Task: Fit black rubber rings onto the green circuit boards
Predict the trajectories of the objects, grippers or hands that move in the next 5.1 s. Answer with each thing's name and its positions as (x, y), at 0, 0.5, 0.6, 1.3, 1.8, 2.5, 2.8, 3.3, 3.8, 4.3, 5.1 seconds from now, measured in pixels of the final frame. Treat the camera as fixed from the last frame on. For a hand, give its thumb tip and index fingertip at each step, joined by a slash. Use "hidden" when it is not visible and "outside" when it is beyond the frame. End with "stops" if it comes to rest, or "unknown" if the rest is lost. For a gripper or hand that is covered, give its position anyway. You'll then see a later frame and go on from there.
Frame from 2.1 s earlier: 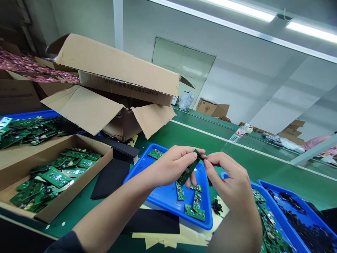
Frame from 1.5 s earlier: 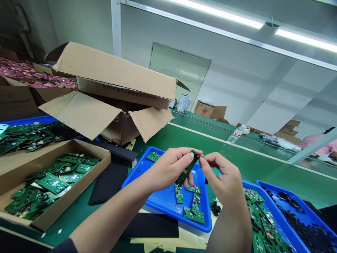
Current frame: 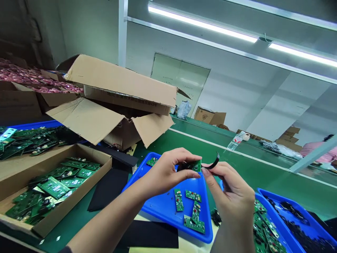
green circuit board: (191, 167) (191, 162) (191, 162) (192, 172) (194, 175) (195, 170) (192, 168) (190, 169) (190, 171) (186, 161) (186, 162)
thin black rubber strip: (213, 164) (205, 184) (204, 183) (208, 194) (201, 166) (201, 164) (202, 159) (202, 161) (199, 165) (204, 156) (201, 171)
left hand: (200, 177)/(203, 162) (197, 171)/(204, 162) (197, 170)/(204, 163) (201, 189)/(203, 168) (204, 179)/(206, 164) (200, 169)/(206, 157) (200, 161)/(207, 165) (198, 160)/(203, 166) (199, 171)/(197, 183) (192, 169)/(202, 151) (191, 167)/(198, 156)
right hand: (205, 171)/(203, 175) (213, 175)/(201, 182) (206, 176)/(198, 186) (199, 178)/(199, 196) (199, 171)/(200, 177) (203, 166)/(201, 171) (206, 164)/(203, 170) (209, 164)/(205, 170) (209, 164)/(203, 163) (205, 166)/(209, 153) (201, 174)/(195, 170)

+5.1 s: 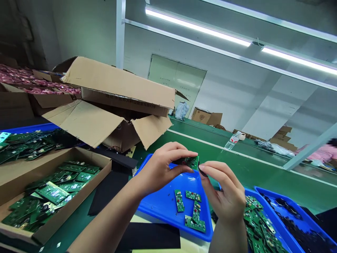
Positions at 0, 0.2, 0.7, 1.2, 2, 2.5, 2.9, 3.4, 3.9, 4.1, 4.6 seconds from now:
green circuit board: (188, 162) (187, 156) (192, 160) (191, 165) (192, 169) (190, 167) (194, 165) (195, 165) (188, 167) (190, 171) (237, 210)
thin black rubber strip: (202, 171) (198, 164) (199, 166) (199, 175) (199, 178) (198, 176) (197, 165) (199, 160) (218, 150) (208, 152) hidden
left hand: (193, 168)/(199, 157) (190, 161)/(195, 153) (190, 161)/(195, 158) (195, 170)/(194, 163) (199, 179)/(196, 166) (196, 175)/(196, 165) (193, 169)/(204, 158) (195, 164)/(203, 155) (191, 157)/(197, 166) (194, 160)/(199, 171) (191, 158)/(191, 149)
right hand: (203, 174)/(197, 170) (197, 175)/(200, 155) (200, 170)/(195, 179) (198, 173)/(196, 185) (199, 176)/(199, 189) (196, 175)/(198, 186) (195, 166)/(198, 177) (197, 163)/(200, 175) (199, 163)/(209, 151) (197, 162)/(203, 151) (243, 199)/(248, 192)

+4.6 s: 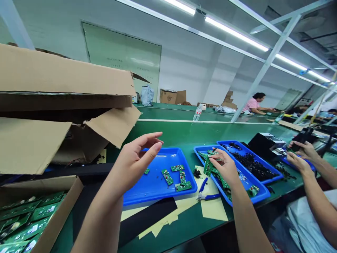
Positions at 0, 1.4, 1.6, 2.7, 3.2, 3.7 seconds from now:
left hand: (163, 145)/(162, 136) (125, 154)/(130, 141) (107, 177)/(111, 169) (124, 234)/(120, 230) (124, 234)/(119, 232) (120, 243)/(119, 236)
right hand: (211, 156)/(213, 151) (199, 170)/(201, 167) (199, 172)/(202, 169) (198, 167)/(199, 167) unknown

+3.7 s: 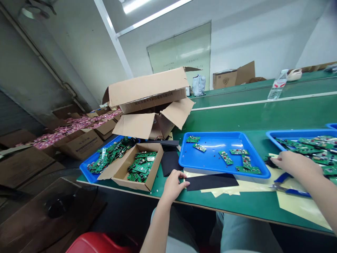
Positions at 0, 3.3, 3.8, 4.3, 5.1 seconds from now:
thin black rubber strip: hidden hidden (265, 151) outside (253, 143)

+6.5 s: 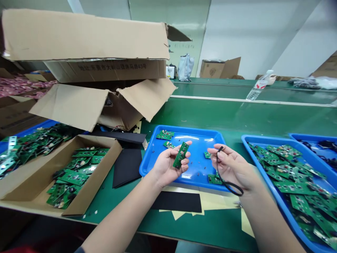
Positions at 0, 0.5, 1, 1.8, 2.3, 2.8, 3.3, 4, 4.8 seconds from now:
green circuit board: (181, 155) (186, 155) (182, 149) (182, 156) (187, 161) (187, 166) (190, 174) (191, 175) (191, 170)
thin black rubber strip: (222, 180) (220, 183) (240, 149) (201, 157) (204, 157) (232, 173) (205, 170) (197, 164) (200, 161)
left hand: (181, 152)/(191, 144) (188, 150)/(191, 153) (189, 153)/(181, 149) (197, 159)/(192, 155) (200, 172)/(194, 169) (194, 156)/(203, 160) (196, 163)/(205, 171) (197, 165)/(210, 162) (197, 159)/(204, 160)
right hand: (218, 152)/(215, 148) (225, 154)/(225, 153) (243, 148)/(252, 126) (198, 192)/(210, 145) (220, 168)/(228, 140) (236, 156)/(237, 148) (203, 170)/(199, 149) (201, 169)/(193, 149) (205, 165)/(203, 145)

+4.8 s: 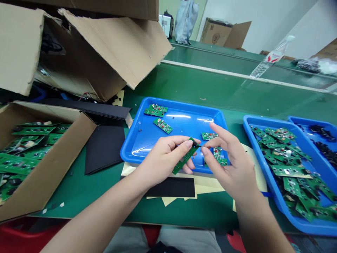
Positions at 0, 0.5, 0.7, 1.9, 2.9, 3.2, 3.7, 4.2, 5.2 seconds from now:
green circuit board: (186, 156) (187, 151) (187, 151) (186, 146) (183, 141) (182, 132) (186, 137) (191, 142) (198, 153)
thin black rubber strip: (201, 147) (197, 151) (197, 149) (206, 144) (198, 147) (200, 153) (204, 167) (212, 163) (230, 188)
left hand: (197, 143)/(204, 145) (199, 140)/(203, 139) (197, 141)/(203, 140) (193, 147)/(200, 152) (191, 147)/(199, 134) (185, 138)/(198, 125) unknown
right hand: (206, 150)/(209, 125) (200, 154)/(198, 159) (201, 151)/(200, 157) (217, 147)/(231, 119) (207, 150)/(196, 151) (203, 154)/(196, 150) (197, 156)/(198, 160) (216, 164)/(203, 169) (216, 164)/(220, 183)

